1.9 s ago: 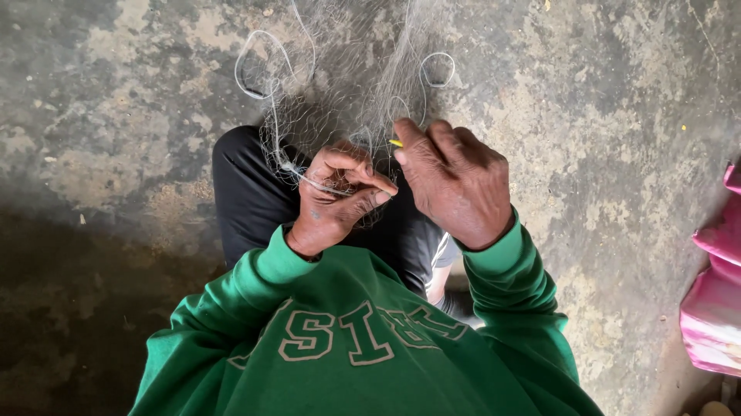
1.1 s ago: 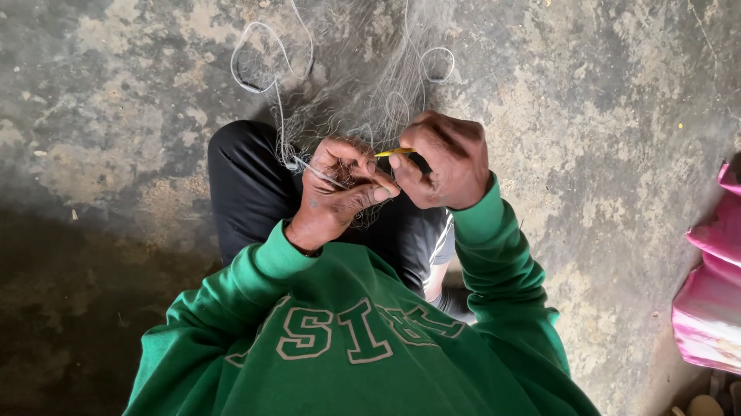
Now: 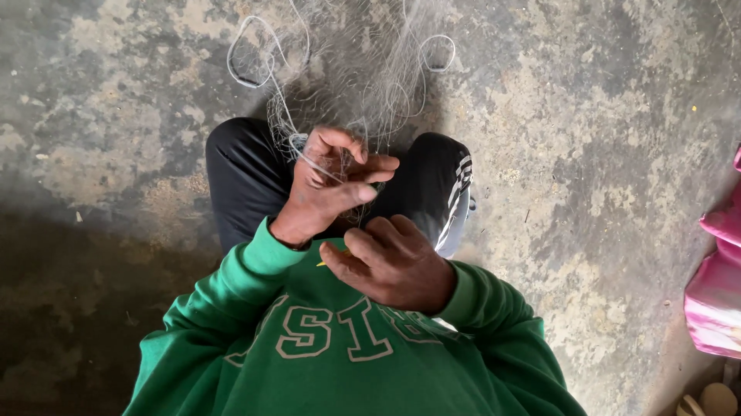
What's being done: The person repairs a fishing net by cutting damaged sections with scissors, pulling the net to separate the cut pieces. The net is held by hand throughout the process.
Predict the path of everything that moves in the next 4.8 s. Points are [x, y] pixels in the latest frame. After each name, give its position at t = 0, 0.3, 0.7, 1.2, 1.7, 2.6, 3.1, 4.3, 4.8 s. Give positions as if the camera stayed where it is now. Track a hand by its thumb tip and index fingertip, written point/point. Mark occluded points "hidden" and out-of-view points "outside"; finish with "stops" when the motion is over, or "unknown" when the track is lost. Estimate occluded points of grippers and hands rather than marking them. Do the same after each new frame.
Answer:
translucent fishing net with white cord: [347, 92] [349, 92] [349, 93] [359, 84] [358, 79] [361, 90] [363, 91] [363, 94] [353, 93]
yellow netting needle: [331, 260] [392, 189] [387, 166] [362, 196] [339, 243] [340, 254] [373, 269] [362, 174] [345, 276]
left hand: [372, 186]/[350, 152] [368, 177]/[353, 164] [374, 179]/[360, 165] [356, 163]/[344, 145] [338, 160]/[322, 143] [339, 173]/[329, 159] [369, 184]/[352, 179] [357, 157]/[361, 160] [332, 186]/[328, 160]
right hand: [349, 248]/[327, 243] [416, 193]/[397, 190] [399, 160]/[391, 165] [345, 223]/[338, 219] [321, 278]/[315, 267] [325, 282]/[316, 277] [371, 268]/[340, 267] [369, 174]/[362, 165] [332, 301]/[317, 283]

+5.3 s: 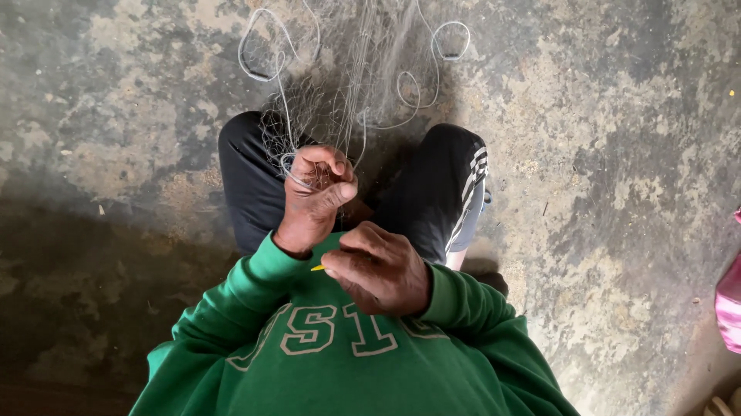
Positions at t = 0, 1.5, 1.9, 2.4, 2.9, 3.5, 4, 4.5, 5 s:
translucent fishing net with white cord: [350, 87] [352, 91] [358, 96] [350, 92] [354, 96] [345, 93] [353, 105] [349, 96] [350, 94]
yellow netting needle: [321, 267] [408, 249] [482, 225] [441, 175] [413, 179] [413, 173] [473, 205] [447, 203] [451, 213]
left hand: [353, 187]/[333, 164] [344, 171]/[341, 158] [340, 171]/[345, 161] [317, 166]/[332, 165] [302, 173]/[315, 177] [297, 178]/[312, 181] [308, 183]/[320, 194] [296, 178]/[313, 183] [324, 172]/[329, 174]
right hand: [335, 265]/[320, 262] [424, 289]/[418, 291] [514, 260]/[509, 252] [429, 183]/[424, 162] [387, 186]/[388, 189] [402, 173]/[391, 180] [487, 208]/[473, 184] [471, 211]/[436, 185] [455, 218]/[436, 210]

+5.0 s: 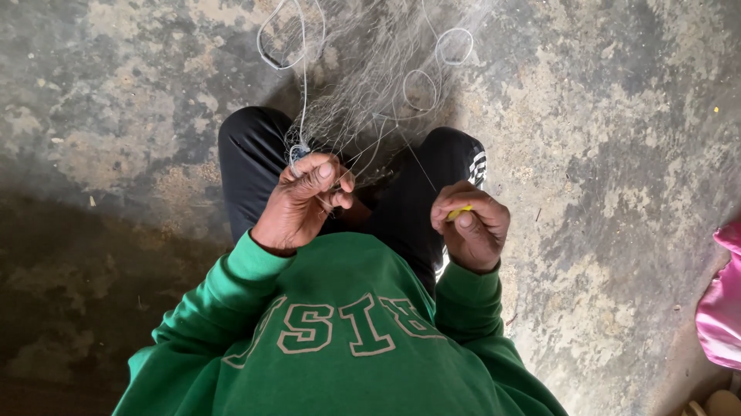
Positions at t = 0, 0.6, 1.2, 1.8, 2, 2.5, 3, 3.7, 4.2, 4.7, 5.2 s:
translucent fishing net with white cord: [361, 90] [361, 72] [367, 79] [361, 79] [360, 83] [363, 91] [368, 95] [365, 95] [360, 92] [355, 88] [347, 85]
yellow netting needle: [459, 213] [448, 205] [447, 207] [369, 219] [394, 177] [388, 181] [375, 185] [443, 184] [461, 207] [378, 234] [374, 163]
left hand: [331, 168]/[337, 170] [310, 148]/[310, 157] [323, 157]/[321, 155] [361, 180]/[336, 166] [361, 200]/[337, 179] [366, 216]/[346, 191] [334, 173]/[365, 176] [337, 164]/[335, 157] [346, 178]/[329, 169] [330, 183]/[335, 165] [371, 207]/[338, 187]
right hand: [463, 218]/[444, 209] [446, 212]/[428, 203] [447, 213]/[428, 204] [377, 222]/[371, 202] [400, 179]/[397, 174] [377, 168]/[378, 173] [365, 187]/[373, 165] [435, 190]/[431, 183] [435, 215]/[422, 211] [386, 234]/[366, 218] [383, 164]/[380, 159]

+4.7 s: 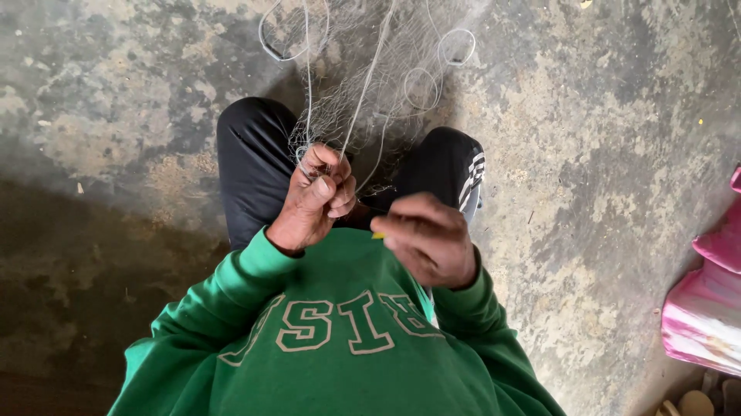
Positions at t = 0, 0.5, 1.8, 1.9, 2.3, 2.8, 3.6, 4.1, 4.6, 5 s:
translucent fishing net with white cord: [361, 87] [353, 84] [362, 82] [359, 83] [345, 86] [353, 87] [349, 91] [340, 105] [326, 139] [340, 128]
yellow netting needle: [381, 236] [379, 164] [357, 181] [385, 281] [390, 214] [357, 254] [352, 183] [475, 257] [401, 231] [378, 189]
left hand: [332, 182]/[337, 164] [373, 207]/[340, 186] [344, 156]/[355, 169] [336, 158]/[344, 163] [318, 162]/[326, 160] [349, 190]/[334, 176] [320, 179]/[338, 175] [319, 175]/[320, 164] [299, 201]/[308, 182] [313, 194]/[323, 179]
right hand: [389, 235]/[370, 219] [388, 165]/[385, 160] [346, 202]/[346, 205] [375, 260]/[366, 261] [379, 218]/[379, 197] [346, 269]/[328, 224] [353, 183]/[359, 180] [541, 272]/[504, 268] [409, 231]/[406, 216] [378, 188]/[366, 172]

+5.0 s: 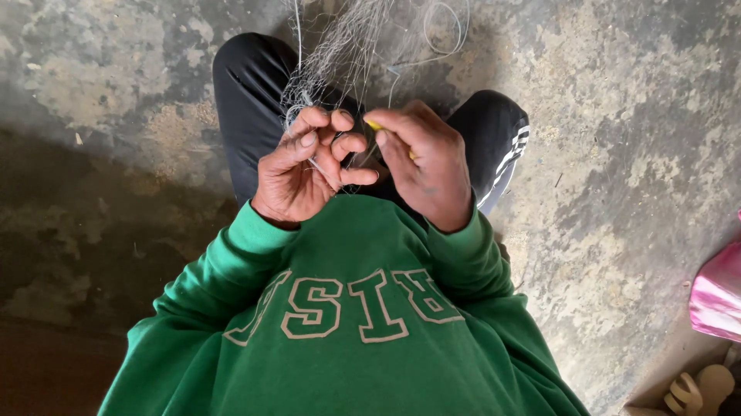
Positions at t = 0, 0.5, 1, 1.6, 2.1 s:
translucent fishing net with white cord: [342, 58] [350, 48] [353, 60] [327, 67] [354, 60]
yellow netting needle: [384, 132] [411, 118] [465, 90] [596, 101] [606, 128]
left hand: [311, 140]/[322, 121] [307, 110]/[325, 97] [296, 107]/[315, 101] [279, 106]/[294, 99] [320, 126]/[332, 105]
right hand: [385, 131]/[371, 111] [413, 106]/[406, 108] [491, 75]/[494, 70] [664, 99]/[624, 88] [685, 139]/[665, 105]

